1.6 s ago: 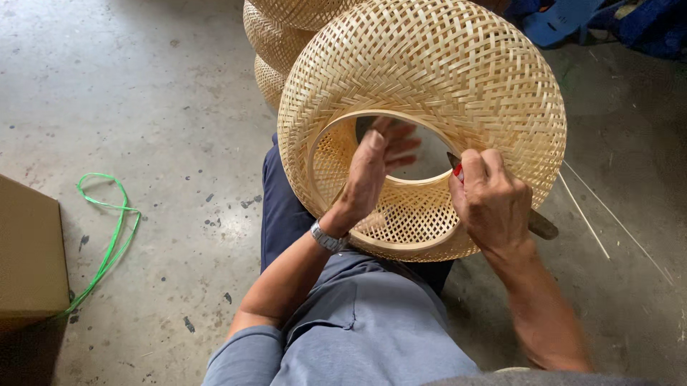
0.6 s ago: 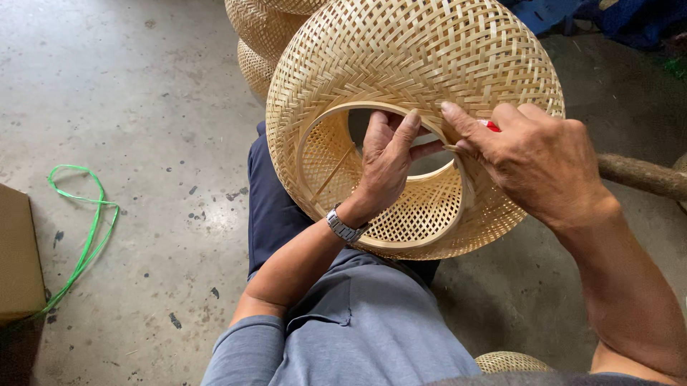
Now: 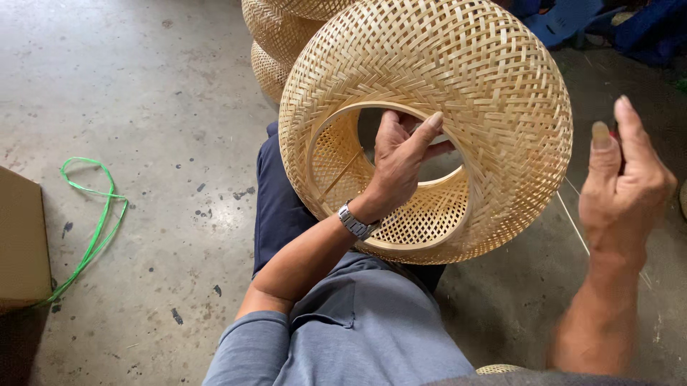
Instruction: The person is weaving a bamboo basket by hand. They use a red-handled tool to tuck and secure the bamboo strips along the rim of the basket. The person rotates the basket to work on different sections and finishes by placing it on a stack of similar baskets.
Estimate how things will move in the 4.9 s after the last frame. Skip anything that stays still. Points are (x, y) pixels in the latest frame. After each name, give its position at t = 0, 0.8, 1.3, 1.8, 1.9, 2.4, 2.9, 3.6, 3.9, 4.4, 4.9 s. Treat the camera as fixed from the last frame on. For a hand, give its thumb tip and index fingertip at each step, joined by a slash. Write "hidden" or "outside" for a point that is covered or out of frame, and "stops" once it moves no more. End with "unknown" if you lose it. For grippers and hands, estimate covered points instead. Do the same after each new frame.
round woven bamboo basket: (425, 129) (428, 101) (431, 131) (426, 131) (423, 134) (431, 119) (493, 95) (513, 121) (463, 113) (431, 123) (426, 129)
knife tool with red and wooden handle: (619, 150) (540, 251) (508, 263) (493, 269) (488, 275) (483, 285) (439, 263) (480, 245) (502, 235) (549, 214) (544, 211)
left hand: (433, 120)/(429, 108) (465, 150)/(466, 127) (449, 162)/(456, 148) (439, 134)/(441, 137) (441, 132)/(443, 129) (445, 134)/(449, 132) (463, 113)/(476, 121) (306, 118)/(345, 59) (284, 117)/(321, 105) (275, 131)/(299, 121) (276, 131)/(287, 118)
right hand: (596, 147)/(622, 113) (520, 218)/(554, 192) (475, 244)/(521, 209) (456, 252)/(513, 218) (454, 254)/(509, 224) (483, 252)/(489, 233) (443, 216)/(417, 225) (553, 177)/(508, 156) (610, 157)/(565, 139) (560, 183)/(548, 154) (550, 174)/(537, 157)

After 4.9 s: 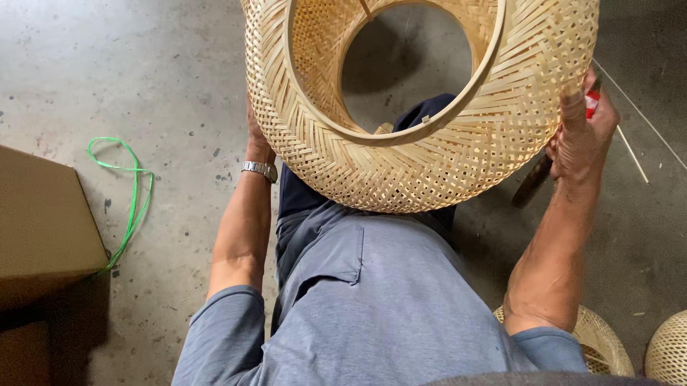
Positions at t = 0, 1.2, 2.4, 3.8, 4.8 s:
round woven bamboo basket: (419, 59) (421, 60) (417, 51) (440, 57) (410, 29)
knife tool with red and wooden handle: (564, 143) (546, 151) (538, 163) (496, 204) hidden
left hand: (258, 87)/(269, 70) (246, 85)/(276, 68) (242, 80)/(270, 63) (265, 73)/(301, 63) (283, 66)/(310, 59)
right hand: (569, 94)/(560, 75) (561, 102)/(547, 115) (550, 134)/(547, 104) (559, 159)/(533, 127) (530, 109)/(534, 85)

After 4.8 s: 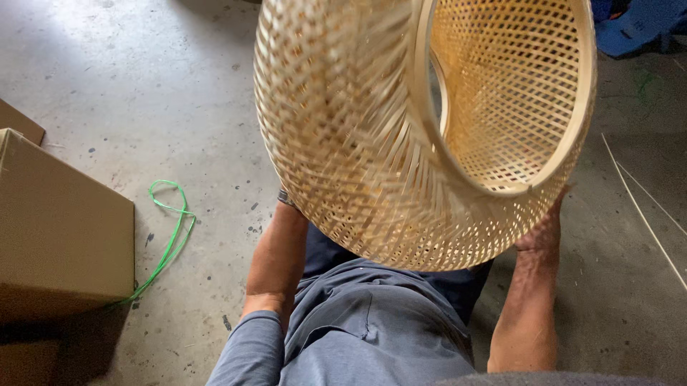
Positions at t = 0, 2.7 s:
round woven bamboo basket: (425, 107) outside
left hand: (320, 127)/(343, 123) outside
right hand: (530, 179)/(536, 160) (410, 223)/(407, 213)

